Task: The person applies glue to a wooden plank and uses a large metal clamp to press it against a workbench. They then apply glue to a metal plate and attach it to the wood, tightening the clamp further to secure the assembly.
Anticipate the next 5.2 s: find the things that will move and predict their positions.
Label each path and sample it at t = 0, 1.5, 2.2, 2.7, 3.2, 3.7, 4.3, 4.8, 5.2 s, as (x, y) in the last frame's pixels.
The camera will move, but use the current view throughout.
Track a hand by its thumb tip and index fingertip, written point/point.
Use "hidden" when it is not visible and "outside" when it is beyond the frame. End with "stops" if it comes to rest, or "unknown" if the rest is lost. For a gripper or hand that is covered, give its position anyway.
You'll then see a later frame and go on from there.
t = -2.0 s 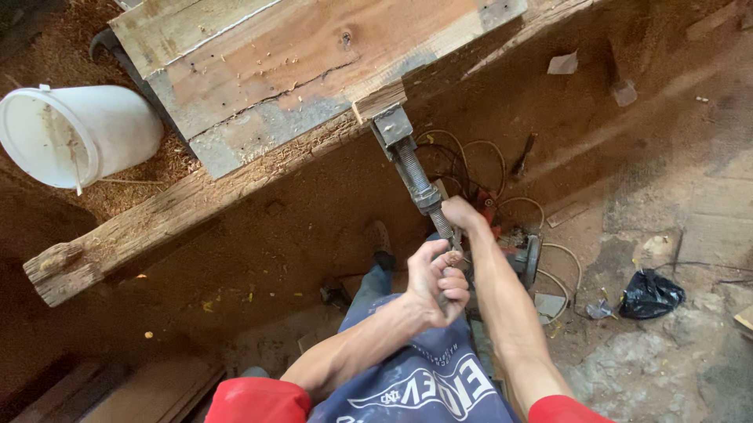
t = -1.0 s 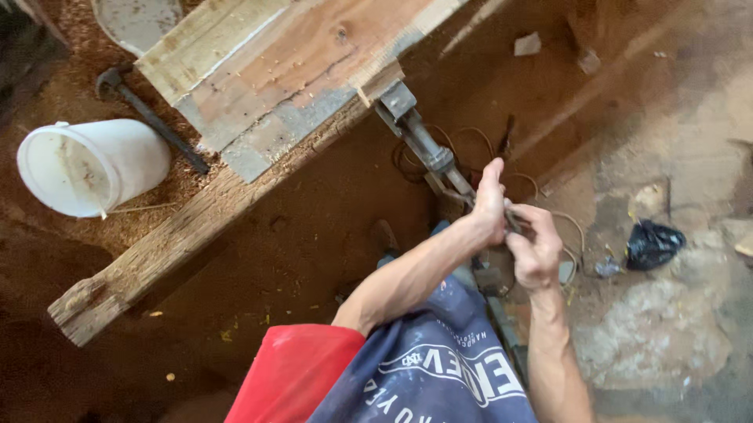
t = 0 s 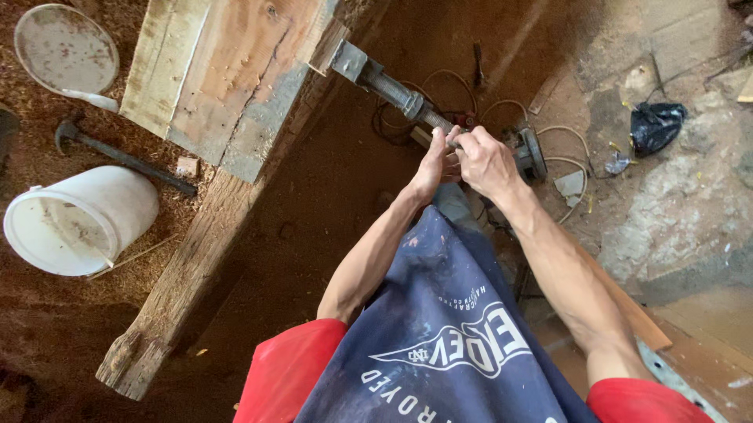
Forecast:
large metal bar clamp with screw handle: (405, 100) (395, 105) (390, 120) (396, 137) (404, 130) (398, 129) (414, 117) (417, 129) (420, 132)
left hand: (433, 132)/(455, 130) (458, 127)/(463, 136) (445, 135)/(448, 149) (445, 156)/(448, 171) (454, 151)/(450, 163) (452, 152)/(454, 177) (428, 161)/(436, 174) (422, 150)/(453, 156) (434, 168)/(469, 164)
right hand: (459, 150)/(456, 138) (577, 12)/(570, 46) (592, 59)/(596, 75) (556, 33)/(564, 44) (544, 24)/(547, 37) (522, 38)/(529, 51) (508, 59)/(525, 70) (515, 70)/(527, 80) (519, 70)/(530, 77)

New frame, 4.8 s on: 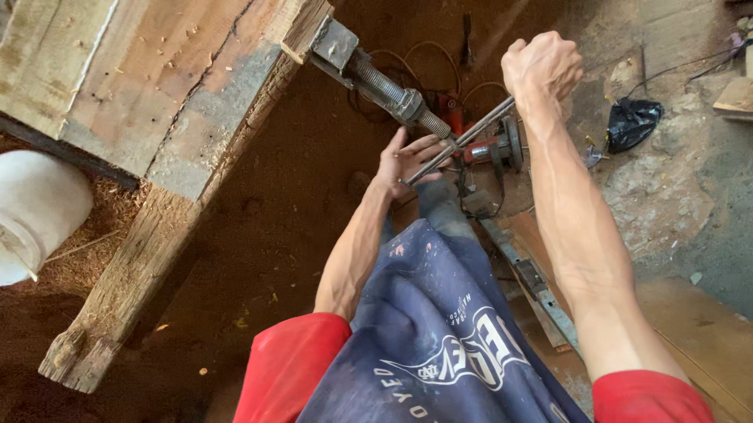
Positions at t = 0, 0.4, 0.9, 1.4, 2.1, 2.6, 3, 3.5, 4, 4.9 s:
large metal bar clamp with screw handle: (400, 101) (402, 109) (405, 115) (410, 113) (414, 106) (396, 118) (378, 135) (367, 134) (368, 135) (369, 123)
left hand: (403, 129)/(438, 136) (415, 155)/(455, 151) (427, 160)/(448, 161) (444, 138)/(457, 162) (477, 123)/(486, 150) (464, 136)/(467, 158) (450, 152)/(446, 153) (447, 139)/(448, 133) (447, 135)/(443, 123) (446, 135)/(440, 140)
right hand: (524, 42)/(536, 56) (529, 43)/(540, 54) (494, 77)/(507, 75) (443, 113)/(459, 110) (495, 162)/(489, 148) (447, 217)/(445, 206) (382, 290)/(384, 291) (440, 303)/(428, 287) (491, 206)/(472, 227) (594, 18)/(560, 60)

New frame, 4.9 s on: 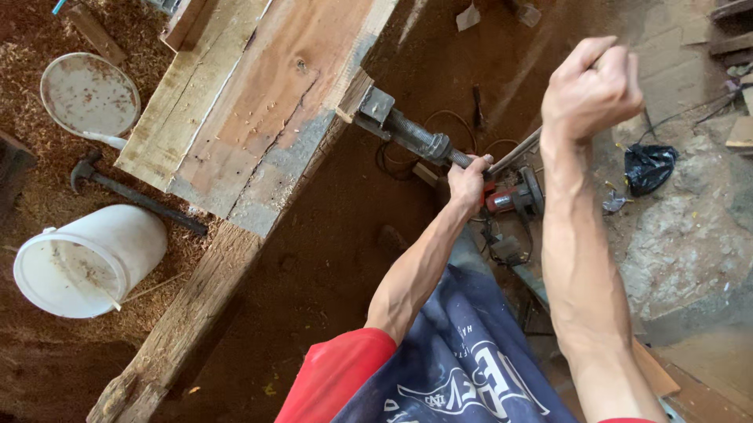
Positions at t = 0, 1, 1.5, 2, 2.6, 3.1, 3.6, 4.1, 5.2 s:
large metal bar clamp with screw handle: (429, 143) (444, 149) (457, 142) (447, 150) stops
left hand: (488, 157)/(483, 162) (499, 165)/(488, 174) (361, 216)/(373, 218) (294, 224)/(300, 223) (285, 206)/(282, 211) (275, 204)/(283, 209) (273, 195)/(275, 199) (275, 194)/(275, 197) (279, 193)/(281, 195)
right hand: (613, 39)/(592, 70) (595, 8)/(599, 18) (618, 15)/(610, 30) (473, 138)/(496, 111) outside outside outside outside (332, 77)/(301, 57)

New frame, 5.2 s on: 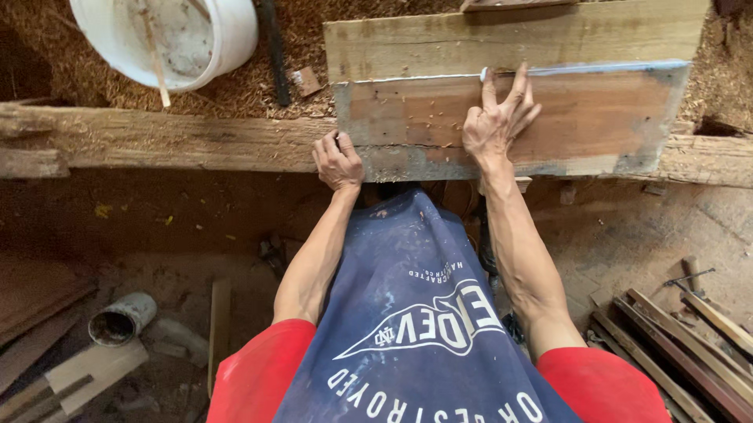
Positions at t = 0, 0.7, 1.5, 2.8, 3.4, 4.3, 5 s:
left hand: (342, 134)/(337, 132) (346, 136)/(340, 134) (346, 136)/(340, 135) (345, 136)/(339, 134) (346, 137)/(340, 137) (352, 139)/(346, 127) (361, 145)/(363, 134)
right hand: (484, 107)/(487, 65) (427, 109)/(421, 75) (448, 77)/(447, 42) (407, 81)/(398, 50) (459, 79)/(455, 49) (440, 79)/(465, 38) (387, 87)/(399, 42)

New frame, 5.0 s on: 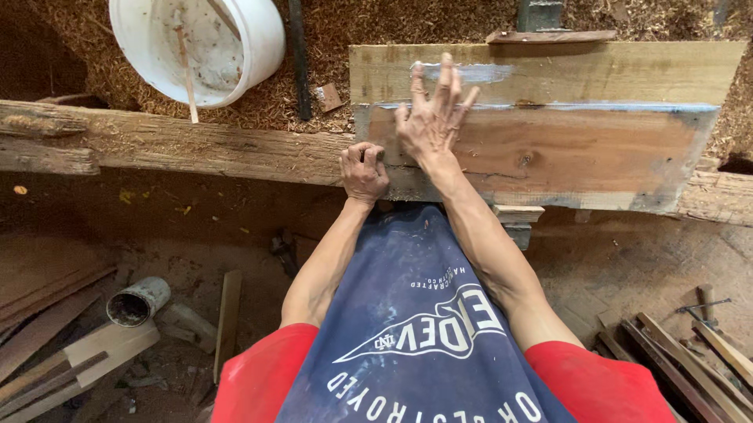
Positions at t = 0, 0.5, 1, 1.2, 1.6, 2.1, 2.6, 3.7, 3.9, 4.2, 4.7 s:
left hand: (377, 159)/(380, 149) (379, 157)/(380, 150) (376, 157)/(378, 149) (378, 158)/(381, 150) (376, 159)/(374, 151) (381, 153)/(362, 143) (374, 153)/(363, 139) (366, 156)/(359, 143) (375, 155)/(365, 141) (382, 154)/(373, 142) (376, 222)/(371, 207)
right hand: (406, 103)/(421, 61) (520, 102)/(544, 63) (462, 113)/(476, 74) (498, 126)/(528, 88) (406, 144)/(415, 103) (371, 141)/(365, 104) (575, 131)/(610, 95) (630, 206)/(670, 182) (576, 200)/(620, 184) (535, 200)/(566, 176) (410, 219)/(422, 189)

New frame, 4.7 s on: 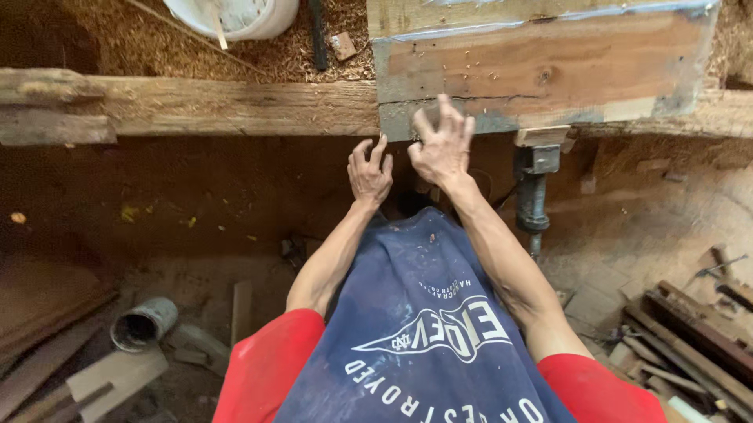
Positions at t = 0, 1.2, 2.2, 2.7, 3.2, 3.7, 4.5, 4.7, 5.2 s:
large metal bar clamp with screw handle: (533, 211) (533, 211) (500, 189) (495, 180) (484, 198) (637, 207) (453, 171) (442, 176) (447, 177)
glued wooden plank panel: (541, 56) (541, 56) (508, 25) (504, 39) (497, 33) (576, 9) (459, 54) (457, 60) (453, 72)
left hand: (387, 158)/(382, 140) (459, 128)/(436, 111) (529, 148)/(493, 129) (532, 205)/(512, 192) (508, 226)/(491, 212) (643, 233)/(661, 240) (438, 216)/(458, 212) (435, 205)/(447, 208) (435, 206)/(441, 208)
right hand: (423, 143)/(433, 107) (478, 147)/(511, 128) (647, 81)/(624, 80) (613, 101)/(597, 103) (508, 215)/(473, 221) (669, 340)/(653, 267) (451, 271)/(438, 242) (449, 272)/(432, 245) (498, 218)/(500, 203)

